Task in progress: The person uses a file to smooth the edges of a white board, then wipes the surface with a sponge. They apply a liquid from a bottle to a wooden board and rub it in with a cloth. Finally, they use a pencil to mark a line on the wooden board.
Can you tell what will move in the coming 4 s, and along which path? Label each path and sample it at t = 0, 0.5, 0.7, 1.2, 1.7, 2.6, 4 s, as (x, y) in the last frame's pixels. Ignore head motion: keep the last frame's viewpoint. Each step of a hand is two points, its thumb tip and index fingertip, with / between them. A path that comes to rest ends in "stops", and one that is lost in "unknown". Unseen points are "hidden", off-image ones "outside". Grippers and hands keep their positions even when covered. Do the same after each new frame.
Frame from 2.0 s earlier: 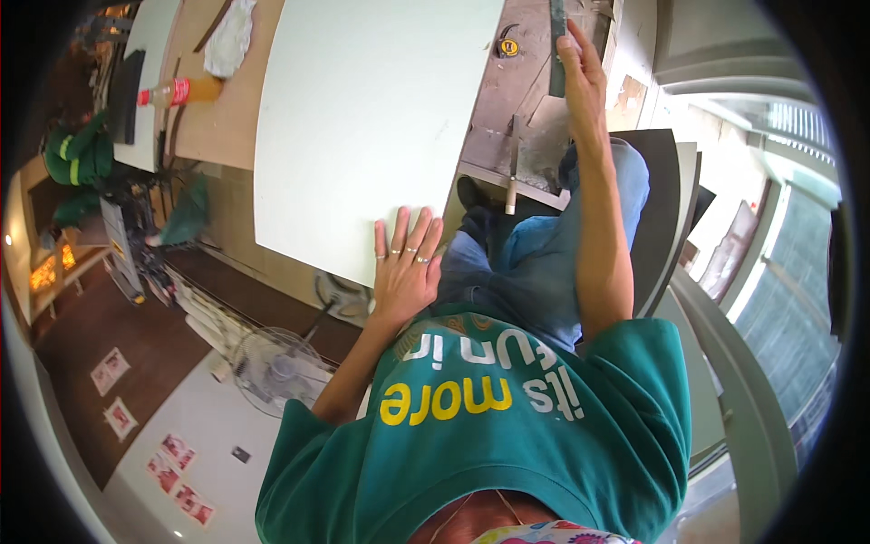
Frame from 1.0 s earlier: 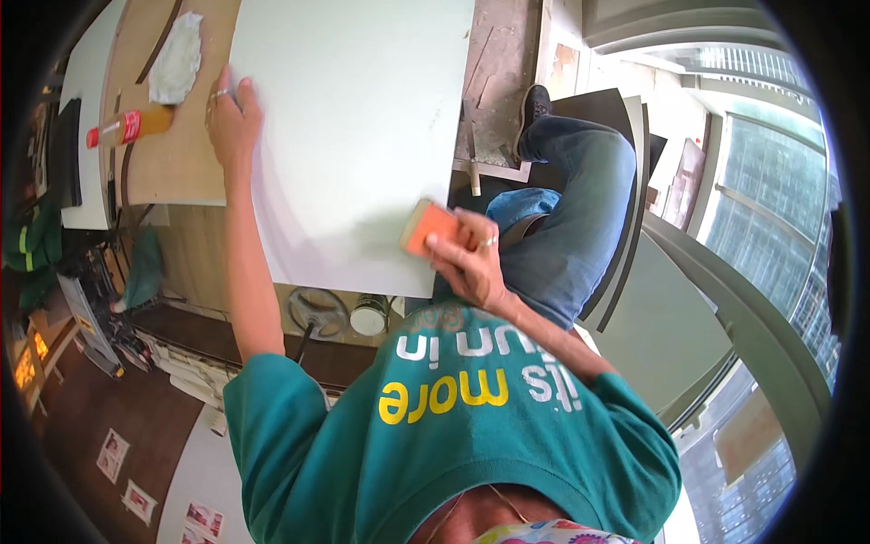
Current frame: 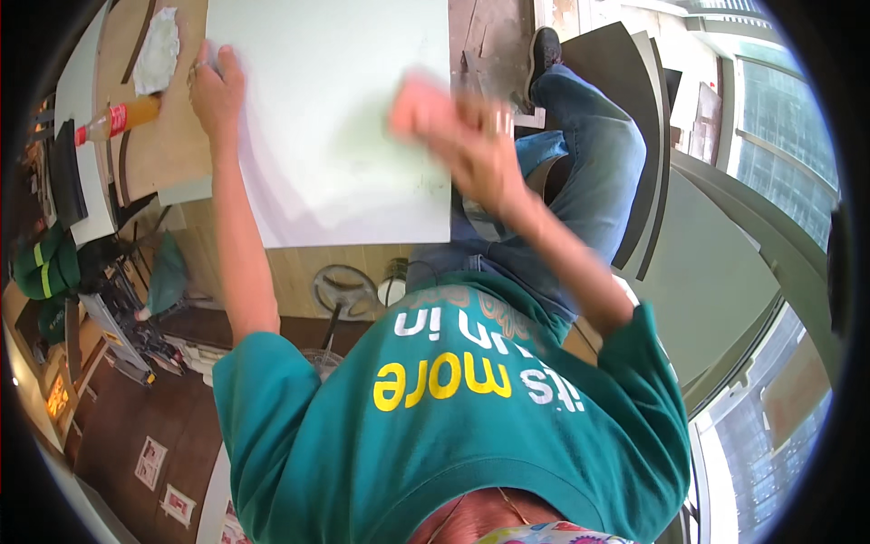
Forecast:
long board, white on one side and brown on the other: (333, 95) (346, 112) (346, 114) (337, 107) (332, 108) (338, 57) (339, 127)
orange sanding block: (423, 110) (417, 99) (432, 224) (555, 117) (549, 115) (451, 108) hidden
metal file with pale handle: (466, 75) (466, 75) (466, 75) (466, 75) (466, 75) (472, 82) (489, 102)
left hand: (229, 46)/(209, 44) (229, 46)/(208, 42) (223, 53)/(203, 50) (350, 111)/(348, 71) (424, 246)/(451, 231) (332, 115)/(320, 76) (333, 88)/(317, 54)
right hand: (435, 153)/(420, 129) (430, 145)/(414, 119) (446, 245)/(421, 238) (541, 149)/(552, 126) (533, 149)/(549, 121) (475, 93)/(488, 88) (530, 150)/(525, 115)

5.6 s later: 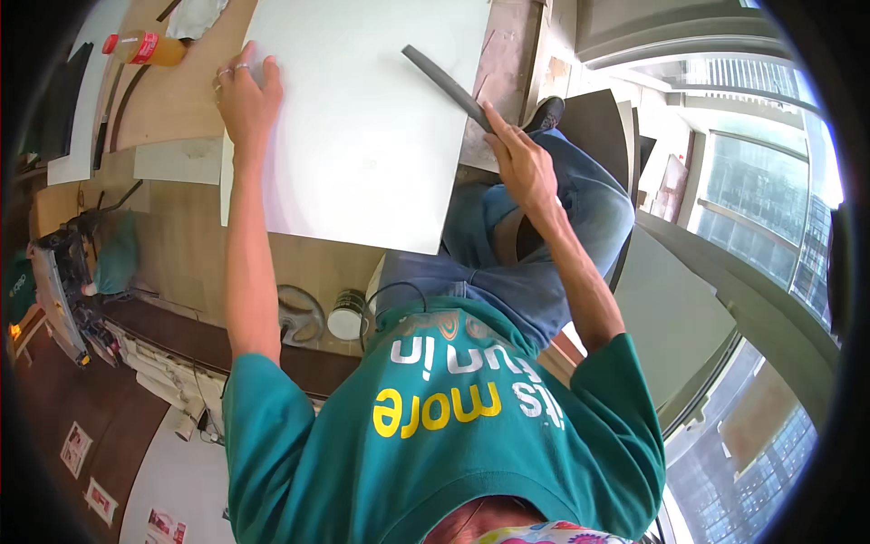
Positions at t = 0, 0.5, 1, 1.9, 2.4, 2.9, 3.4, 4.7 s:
long board, white on one side and brown on the other: (360, 102) (361, 95) (373, 73) outside outside outside outside outside
metal file with pale handle: (455, 92) (445, 101) (464, 35) outside outside outside hidden hidden
left hand: (270, 59)/(248, 46) (266, 65)/(246, 51) (267, 67)/(249, 54) (294, 11)/outside outside outside outside outside
right hand: (493, 164)/(487, 127) (502, 146)/(480, 118) (516, 75)/(497, 51) outside outside outside outside outside

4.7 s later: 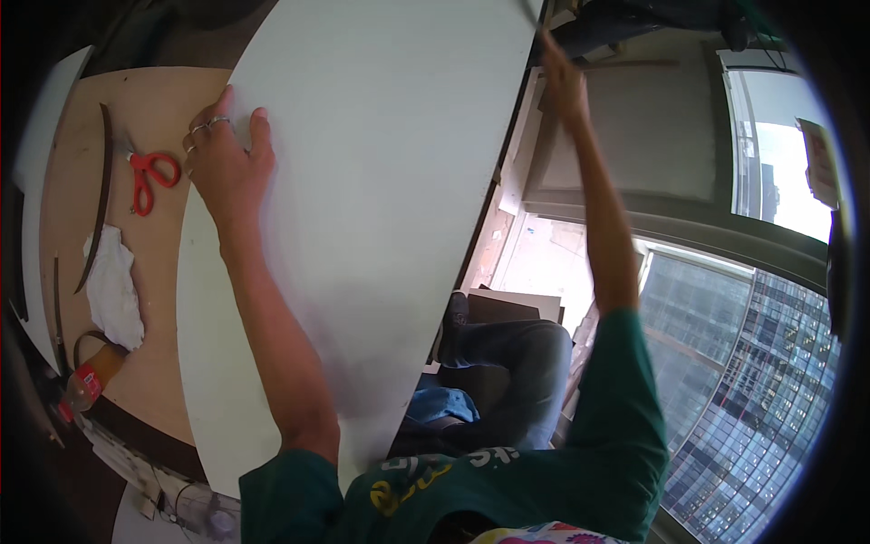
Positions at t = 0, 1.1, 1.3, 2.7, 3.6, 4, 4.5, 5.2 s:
long board, white on one side and brown on the other: (374, 204) (365, 238) (378, 249) (280, 455) (298, 451) (295, 537) outside (173, 471)
metal file with pale handle: (533, 16) (484, 111) (503, 131) (506, 305) hidden hidden hidden (364, 364)
left hand: (256, 113)/(227, 94) (259, 97)/(230, 79) (280, 85)/(251, 68) (473, 508)/(486, 456) (396, 513)/(377, 499) outside outside outside/(129, 528)
right hand: (549, 56)/(544, 36) (501, 193)/(501, 162) (490, 195)/(497, 170) (457, 436)/(491, 373) (396, 464)/(391, 433) outside/(363, 519) outside/(162, 520) (233, 446)/(228, 419)

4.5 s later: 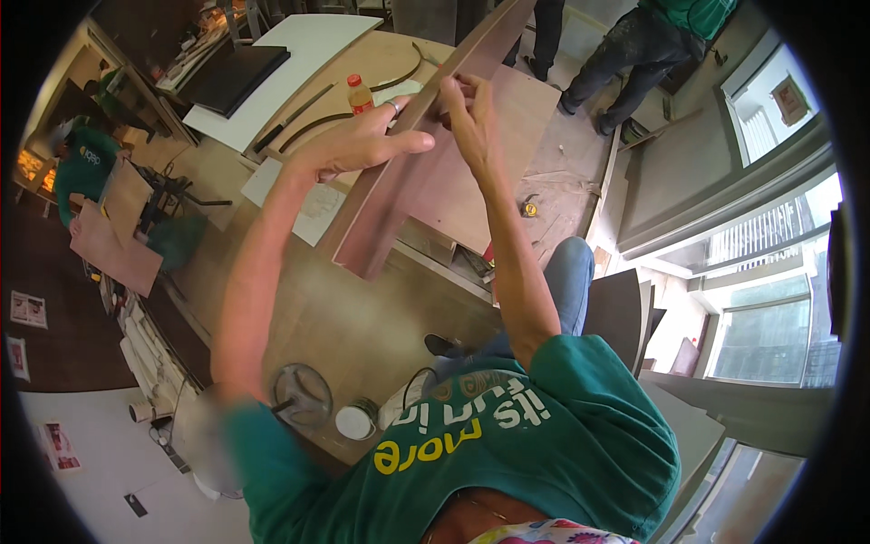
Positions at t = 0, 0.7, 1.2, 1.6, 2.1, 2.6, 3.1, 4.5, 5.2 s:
long board, white on one side and brown on the other: (428, 129) (418, 133) (414, 135) (410, 132) (400, 138) (468, 178) (497, 203) (464, 181) (470, 188)
left hand: (425, 141)/(401, 102) (402, 122)/(390, 82) (398, 126)/(388, 84) (439, 71)/(431, 49) (417, 61)/(424, 51) (419, 122)/(422, 119) (424, 170)/(436, 170) (441, 286)/(479, 280) (365, 112)/(360, 86)
right hand: (444, 83)/(455, 81) (403, 239)/(401, 235) (409, 225)/(385, 227) (413, 214)/(389, 209) (420, 221)/(395, 228) (493, 275)/(479, 282) (520, 304)/(518, 327) (461, 288)/(491, 258) (325, 160)/(334, 154)

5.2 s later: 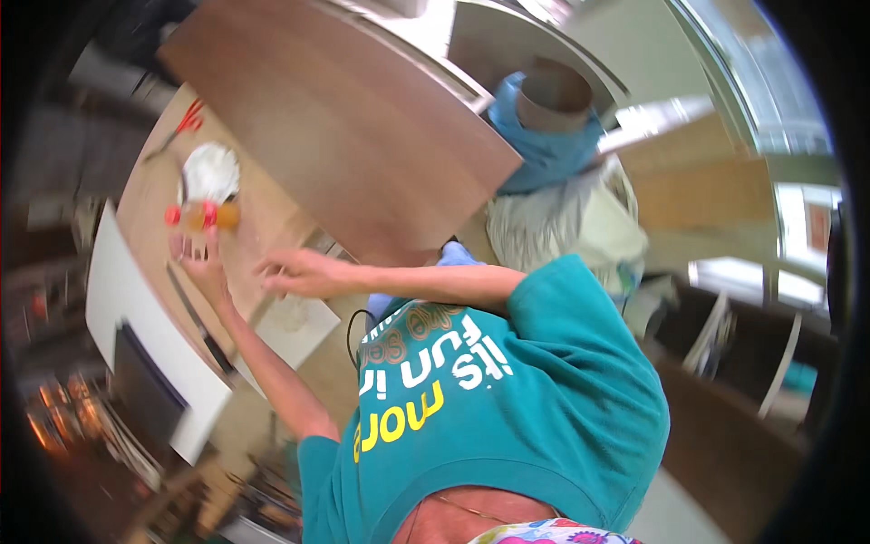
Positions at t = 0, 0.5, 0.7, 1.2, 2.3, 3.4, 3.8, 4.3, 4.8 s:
plastic bottle of amber glue with red cap: (204, 216) (207, 224) (218, 224) (260, 174) (285, 164) (272, 180) (265, 196) (256, 212) (251, 217)
brown edge banding strip: (208, 287) (208, 287) (208, 287) (208, 287) (276, 310) stops
left hand: (210, 228)/(176, 232) (204, 214)/(195, 205) (210, 219)/(204, 205) (211, 253)/(196, 245) (276, 258)/(279, 256) (289, 245)/(289, 241) stops
right hand: (268, 283)/(259, 271) (241, 221)/(228, 231) (234, 208)/(207, 207) (284, 151)/(272, 149) (283, 153)/(290, 138) (269, 174)/(274, 160) (262, 201)/(266, 177) (262, 224)/(258, 205) (255, 226)/(256, 208)

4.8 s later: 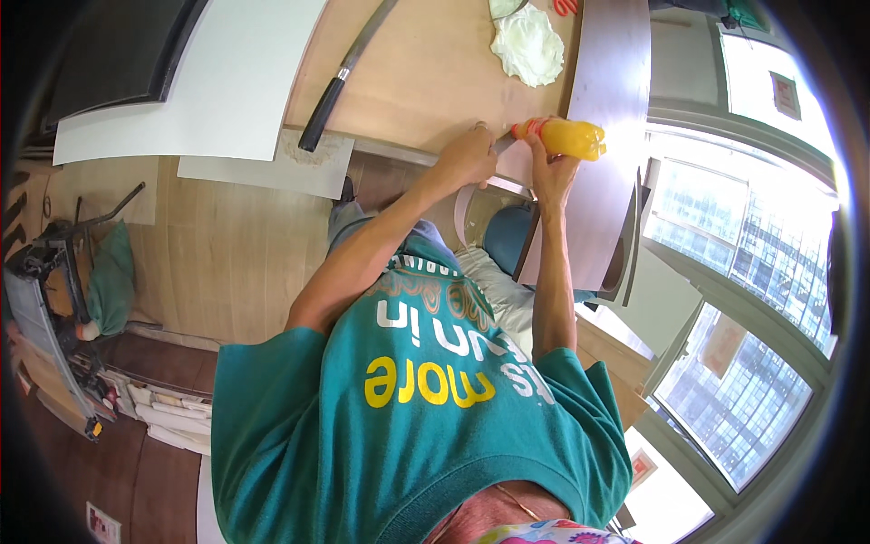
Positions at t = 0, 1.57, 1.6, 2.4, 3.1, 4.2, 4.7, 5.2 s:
plastic bottle of amber glue with red cap: (561, 137) (556, 148) (553, 151) (552, 139) (557, 141) (539, 162) (549, 143) (537, 163)
brown edge banding strip: (472, 181) (470, 172) (471, 172) (476, 167) stops
left hand: (490, 152)/(486, 147) (471, 168)/(467, 161) (472, 168)/(468, 161) (474, 162)/(473, 155) (473, 162)/(472, 154) (466, 171)/(465, 161) stops
right hand: (534, 129)/(545, 124) (527, 143)/(537, 137) (526, 146)/(538, 140) (521, 137)/(527, 130) (526, 144)/(532, 140) (510, 158)/(534, 142) (517, 140)/(527, 130) (512, 158)/(526, 144)

